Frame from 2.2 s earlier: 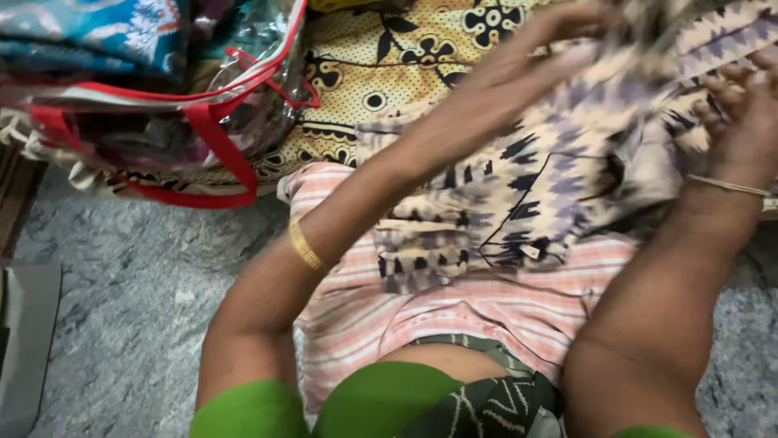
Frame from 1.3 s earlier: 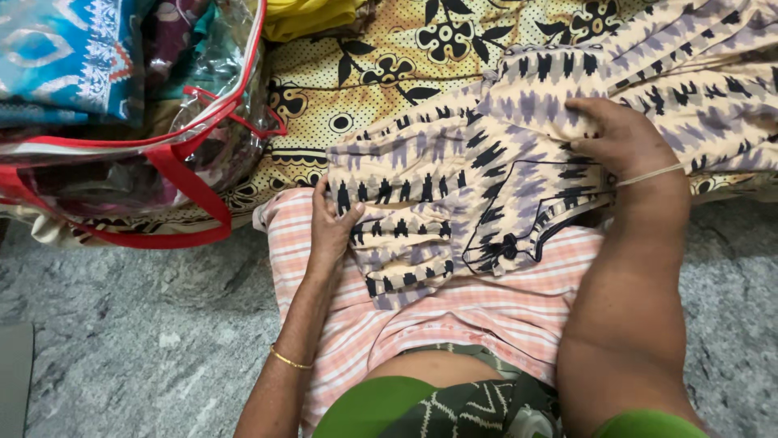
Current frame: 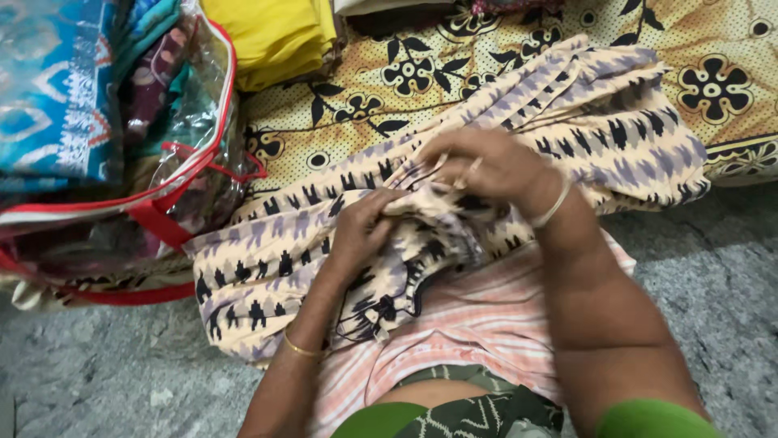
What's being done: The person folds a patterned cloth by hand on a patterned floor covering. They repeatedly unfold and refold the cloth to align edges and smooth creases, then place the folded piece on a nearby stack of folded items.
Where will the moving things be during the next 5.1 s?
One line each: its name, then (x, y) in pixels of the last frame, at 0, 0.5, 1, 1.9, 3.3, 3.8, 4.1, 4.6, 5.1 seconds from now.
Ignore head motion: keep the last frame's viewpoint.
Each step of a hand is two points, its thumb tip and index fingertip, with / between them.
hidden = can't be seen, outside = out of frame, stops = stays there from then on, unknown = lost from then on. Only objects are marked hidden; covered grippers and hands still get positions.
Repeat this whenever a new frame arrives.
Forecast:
cream dress with purple and black pattern: (444, 201) (439, 195) (424, 208) (425, 198) (415, 204) (416, 205) (423, 206) stops
left hand: (395, 220)/(398, 192) (372, 205)/(371, 186) (384, 200)/(383, 183) (379, 206)/(380, 191) (377, 203)/(374, 184) (379, 201)/(376, 184) (378, 202)/(376, 183) (373, 200)/(372, 186) (401, 198)/(403, 170)
right hand: (443, 164)/(431, 152) (547, 78)/(532, 66) (689, 142)/(690, 138) (630, 50)/(629, 48) (631, 98)/(650, 65) (654, 51)/(653, 35) (589, 65)/(609, 27) (568, 94)/(584, 68) (435, 206)/(405, 146)

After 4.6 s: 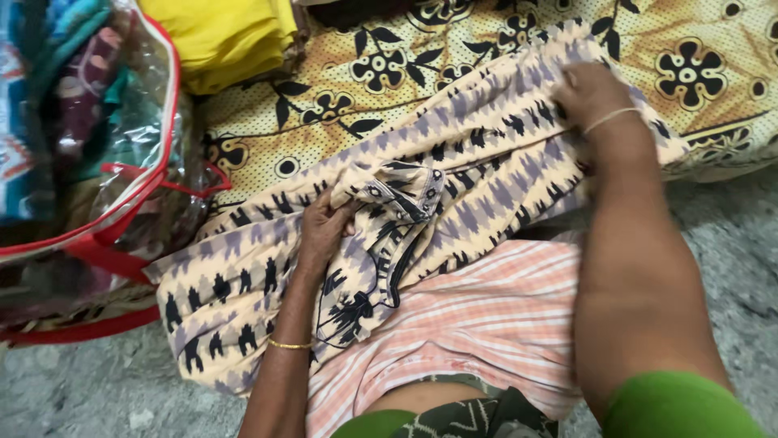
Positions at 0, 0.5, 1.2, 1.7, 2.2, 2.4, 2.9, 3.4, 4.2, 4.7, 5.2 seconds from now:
cream dress with purple and black pattern: (407, 201) (411, 213) (454, 187) (457, 184) (454, 142) (449, 110) (459, 126) (443, 128) (449, 129) (446, 129) (387, 137)
left hand: (354, 206)/(351, 192) (386, 210)/(386, 181) (330, 266)/(284, 238) (329, 252)/(282, 242) (260, 182)/(242, 153) (254, 135)/(223, 108) (422, 162)/(411, 129) (312, 140)/(281, 111) (325, 131)/(291, 108) (326, 126)/(292, 98) (408, 159)/(402, 133)
right hand: (551, 86)/(566, 59) (423, 218)/(388, 156) (602, 84)/(623, 50) (590, 82)/(642, 38) (652, 68)/(657, 57) (649, 64)/(670, 41) (428, 162)/(423, 122) (507, 82)/(533, 44) (619, 93)/(691, 73) (613, 98)/(620, 93) (404, 178)/(403, 146)

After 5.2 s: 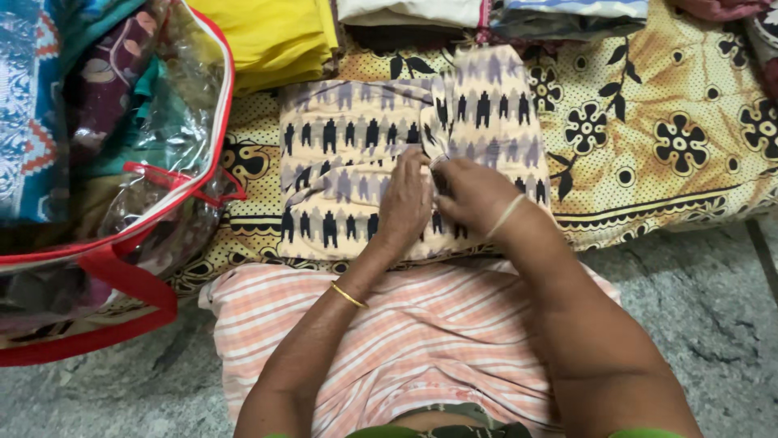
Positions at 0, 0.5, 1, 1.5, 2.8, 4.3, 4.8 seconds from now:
cream dress with purple and black pattern: (416, 158) (407, 158) (406, 162) (416, 159) (492, 133) (483, 152) (478, 154)
left hand: (428, 181)/(425, 156) (432, 186)/(431, 155) (441, 192)/(434, 159) (330, 154)/(285, 126) (541, 201)/(555, 164) (448, 274)/(454, 267) (506, 166)/(519, 142)
right hand: (436, 199)/(436, 168) (469, 129)/(477, 103) (435, 136)/(440, 99) (422, 185)/(426, 146) (586, 139)/(587, 113) (545, 171)/(540, 161) (533, 186)/(536, 173)

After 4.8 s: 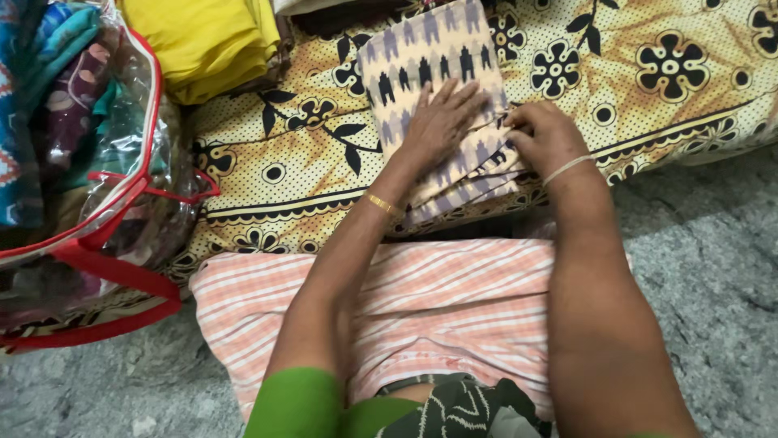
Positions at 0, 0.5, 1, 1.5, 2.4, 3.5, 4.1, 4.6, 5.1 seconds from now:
cream dress with purple and black pattern: (444, 116) (425, 118) (427, 121) (446, 108) (428, 101) (424, 112) (374, 34) (362, 129) (371, 131)
left hand: (477, 122)/(488, 93) (457, 108)/(465, 84) (462, 114)/(463, 82) (426, 210)/(413, 185) (435, 227)/(428, 224) (441, 246)/(443, 238) (411, 252)/(416, 232) (396, 203)/(396, 181) (386, 126)/(377, 95)
right hand: (504, 138)/(506, 123) (499, 126)/(497, 122) (512, 189)/(513, 181) (515, 160)/(531, 164) (392, 164)/(374, 141) (442, 128)/(450, 119) (428, 120)/(406, 80) (403, 166)/(395, 154) (392, 105)/(410, 71)

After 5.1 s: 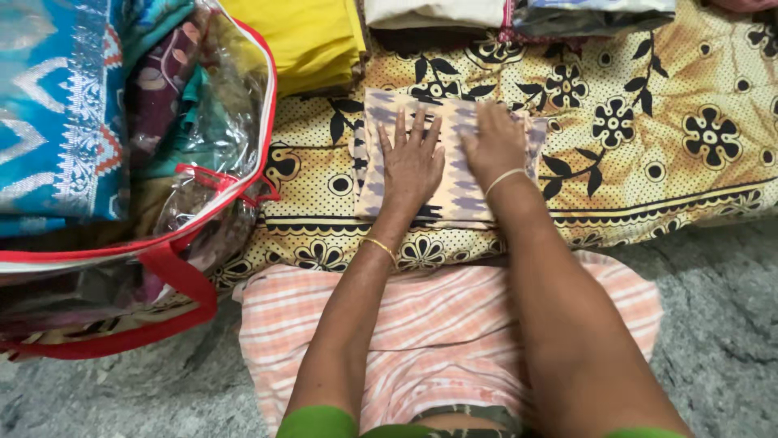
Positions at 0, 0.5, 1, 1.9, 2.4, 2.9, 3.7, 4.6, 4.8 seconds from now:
left hand: (444, 149)/(437, 116) (449, 143)/(433, 106) (428, 165)/(409, 125) (433, 164)/(412, 122) (427, 159)/(404, 120) (418, 155)/(396, 122) (409, 128)/(416, 95) (444, 160)/(436, 127) (481, 169)/(486, 138)
right hand: (457, 130)/(476, 100) (517, 175)/(542, 148) (516, 211)/(526, 195) (462, 102)/(489, 75) (512, 179)/(541, 152) (446, 207)/(455, 164) (410, 130)/(411, 91) (533, 178)/(561, 156) (516, 203)/(540, 175)

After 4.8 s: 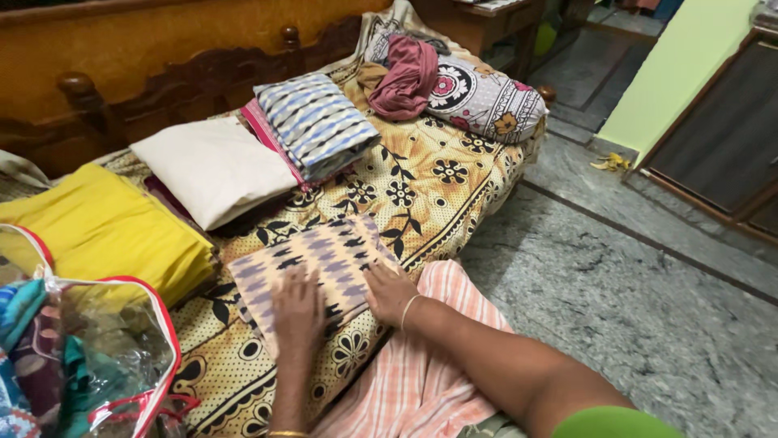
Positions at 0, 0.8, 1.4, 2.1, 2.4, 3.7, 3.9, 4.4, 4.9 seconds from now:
cream dress with purple and black pattern: (314, 277) (314, 277) (314, 277) (314, 277) (314, 277) (309, 291) (301, 284) (317, 270) (304, 299)
left hand: (322, 292)/(312, 270) (311, 311)/(294, 288) (304, 304)/(284, 283) (275, 311)/(256, 291) (264, 318)/(244, 300) (224, 341)/(204, 334) (218, 356)/(210, 352) (253, 306)/(241, 304) (266, 324)/(230, 317)
right hand: (363, 297)/(365, 268) (299, 259)/(302, 234) (355, 263)/(361, 234) (294, 357)/(281, 320) (247, 309)/(237, 280) (326, 337)/(290, 315) (321, 300)/(303, 284) (327, 236)/(332, 240) (318, 265)/(314, 255)

